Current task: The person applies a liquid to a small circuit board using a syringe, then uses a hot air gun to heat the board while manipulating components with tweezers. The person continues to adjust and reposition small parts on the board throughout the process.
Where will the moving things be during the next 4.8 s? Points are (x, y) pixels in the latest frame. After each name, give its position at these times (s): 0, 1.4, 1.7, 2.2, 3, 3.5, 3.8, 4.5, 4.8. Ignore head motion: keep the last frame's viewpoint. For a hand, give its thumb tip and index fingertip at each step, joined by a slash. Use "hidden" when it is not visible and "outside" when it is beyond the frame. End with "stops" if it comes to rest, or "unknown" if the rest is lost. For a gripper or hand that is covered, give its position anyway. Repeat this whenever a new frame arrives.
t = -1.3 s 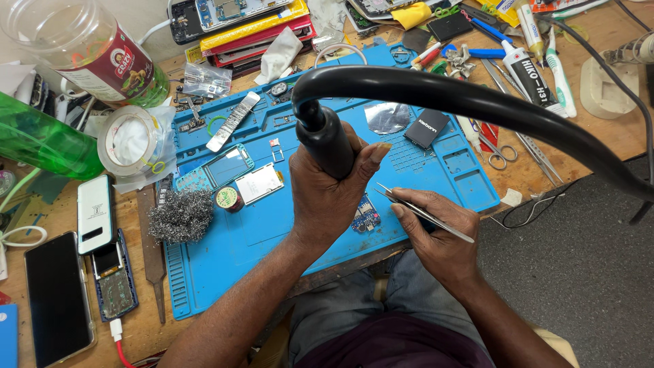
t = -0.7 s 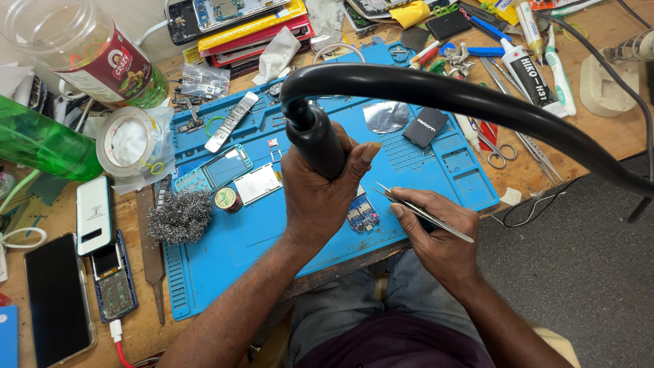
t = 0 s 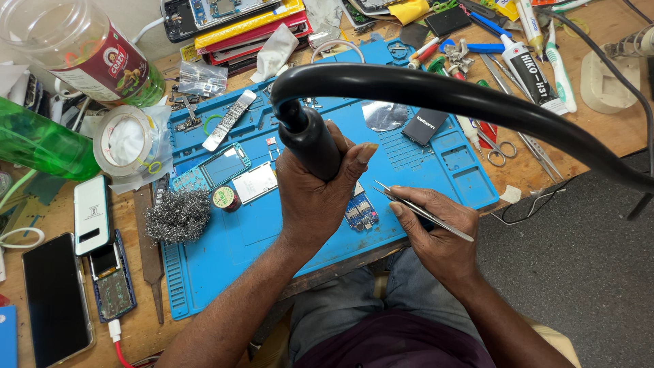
black hot air gun with hose: (312, 146) (328, 169) (329, 169) (325, 170) (319, 170) (319, 173) (321, 174) (327, 177) (327, 176)
left hand: (373, 152)/(355, 158) (383, 165)/(373, 161) (383, 165)/(375, 160) (381, 165)/(373, 161) (374, 166)/(359, 167) (374, 169)/(367, 165) (375, 169)/(368, 162) stops

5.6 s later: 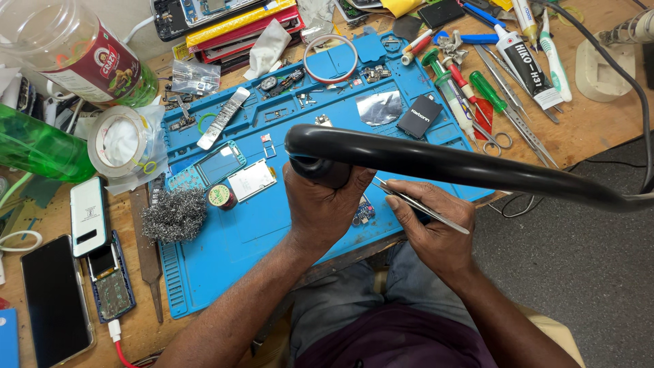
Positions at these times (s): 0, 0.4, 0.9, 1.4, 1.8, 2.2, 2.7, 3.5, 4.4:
black hot air gun with hose: (325, 172) (323, 169) (320, 166) (319, 163) (317, 160) (318, 159) (317, 159) (313, 154) (310, 151)
metal tweezers: (422, 208) (422, 207) (421, 207) (420, 207) (415, 207) (407, 210) stops
left hand: (376, 161)/(365, 157) (376, 159)/(364, 153) (373, 155)/(361, 150) (370, 152)/(358, 147) (369, 149)/(359, 148) (371, 149)/(361, 150) (370, 149)/(357, 144) (366, 143)/(355, 140) (364, 142)/(354, 147)
right hand: (390, 200)/(393, 184) (391, 201)/(393, 186) (391, 201)/(393, 186) (390, 202)/(392, 186) (386, 204)/(387, 190) (380, 207)/(381, 191) stops

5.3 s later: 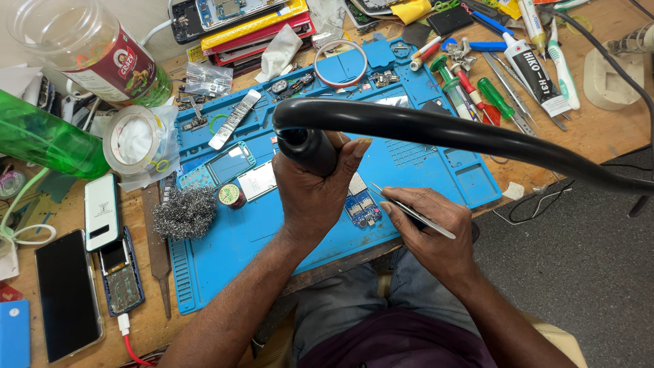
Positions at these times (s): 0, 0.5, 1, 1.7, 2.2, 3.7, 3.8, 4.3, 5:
black hot air gun with hose: (311, 152) (305, 155) (303, 147) (304, 144) (306, 146) (320, 159) stops
left hand: (365, 146)/(353, 157) (360, 147)/(346, 157) (358, 145)/(340, 154) (359, 143)/(341, 150) (360, 145)/(342, 151) (375, 157)/(359, 168) stops

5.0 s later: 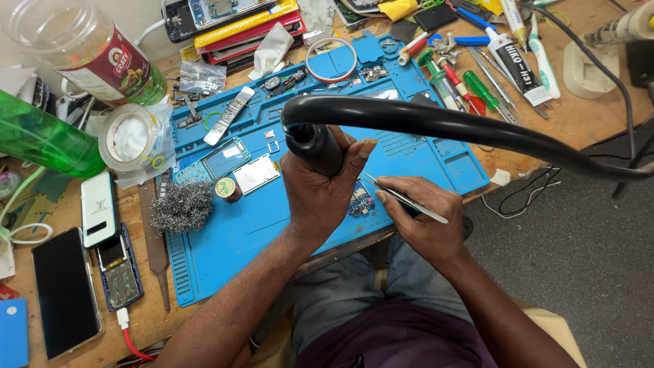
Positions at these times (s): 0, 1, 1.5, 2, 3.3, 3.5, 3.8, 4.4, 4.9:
black hot air gun with hose: (317, 149) (311, 152) (297, 123) (296, 118) (295, 118) (292, 117) (291, 116) (287, 114) (283, 112)
metal tweezers: (405, 199) (414, 152) (413, 150) (415, 150) (412, 156) stops
left hand: (371, 145)/(354, 159) (369, 144)/(351, 158) (356, 123)/(338, 130) (352, 118)/(334, 122) (351, 118)/(332, 119) (350, 117)/(331, 117) (346, 113)/(326, 112) (342, 111)/(323, 110) (340, 111)/(318, 107)
right hand: (379, 197)/(381, 182) (389, 162)/(388, 153) (389, 159)/(387, 150) (391, 159)/(388, 151) (387, 166)/(386, 157) stops

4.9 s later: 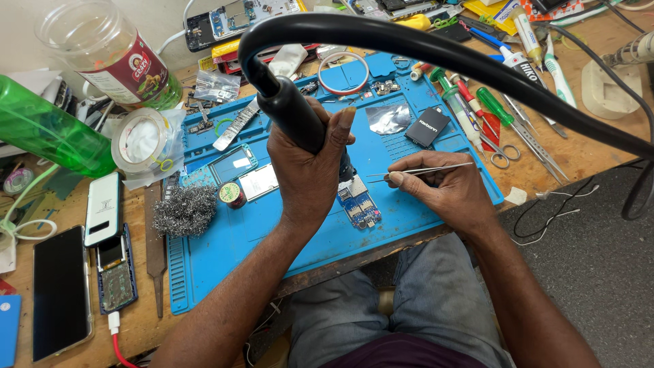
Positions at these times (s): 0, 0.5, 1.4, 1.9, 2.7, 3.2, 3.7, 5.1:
black hot air gun with hose: (294, 117) (292, 117) (290, 115) (290, 116) (295, 119) (298, 123) (307, 130) (304, 139)
metal tweezers: (419, 171) (421, 169) (422, 168) (421, 168) (421, 169) (421, 168) (420, 169) (419, 200)
left hand: (351, 119)/(330, 114) (348, 118)/(328, 123) (344, 118)/(324, 124) (345, 120)/(325, 125) (350, 123)/(330, 128) (355, 129)/(335, 129) (363, 138)/(342, 141) (364, 141)/(344, 149)
right hand: (393, 180)/(393, 171) (396, 179)/(395, 169) (397, 179)/(396, 168) (396, 179)/(396, 170) (395, 179)/(395, 169) (395, 179)/(394, 169) (394, 179)/(394, 170) (391, 201)/(391, 188)

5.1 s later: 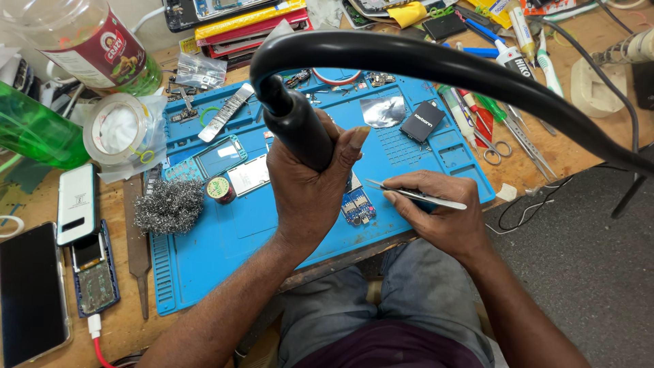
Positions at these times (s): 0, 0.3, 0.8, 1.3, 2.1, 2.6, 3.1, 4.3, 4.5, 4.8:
black hot air gun with hose: (301, 133) (302, 133) (301, 133) (299, 137) outside outside hidden hidden hidden hidden
metal tweezers: (417, 196) (412, 199) (408, 202) (408, 204) hidden hidden hidden (412, 151) (436, 153) (414, 209)
small blue circuit board: (355, 198) (355, 198) (355, 198) (355, 198) (355, 198) (355, 198) (352, 188) (341, 183) stops
left hand: (367, 137)/(344, 144) (365, 138)/(346, 146) (363, 140)/(342, 143) (359, 142)/(338, 142) outside (344, 179)/(353, 143) (333, 205)/(359, 156) (326, 207)/(334, 168) (330, 202)/(334, 170) (330, 208)/(334, 171)
right hand: (388, 197)/(388, 183) (386, 202)/(385, 189) (382, 205)/(382, 189) (385, 205)/(384, 190) outside outside (529, 223)/(548, 200) (390, 165)/(392, 154) (412, 162)/(417, 154) (389, 206)/(393, 195)

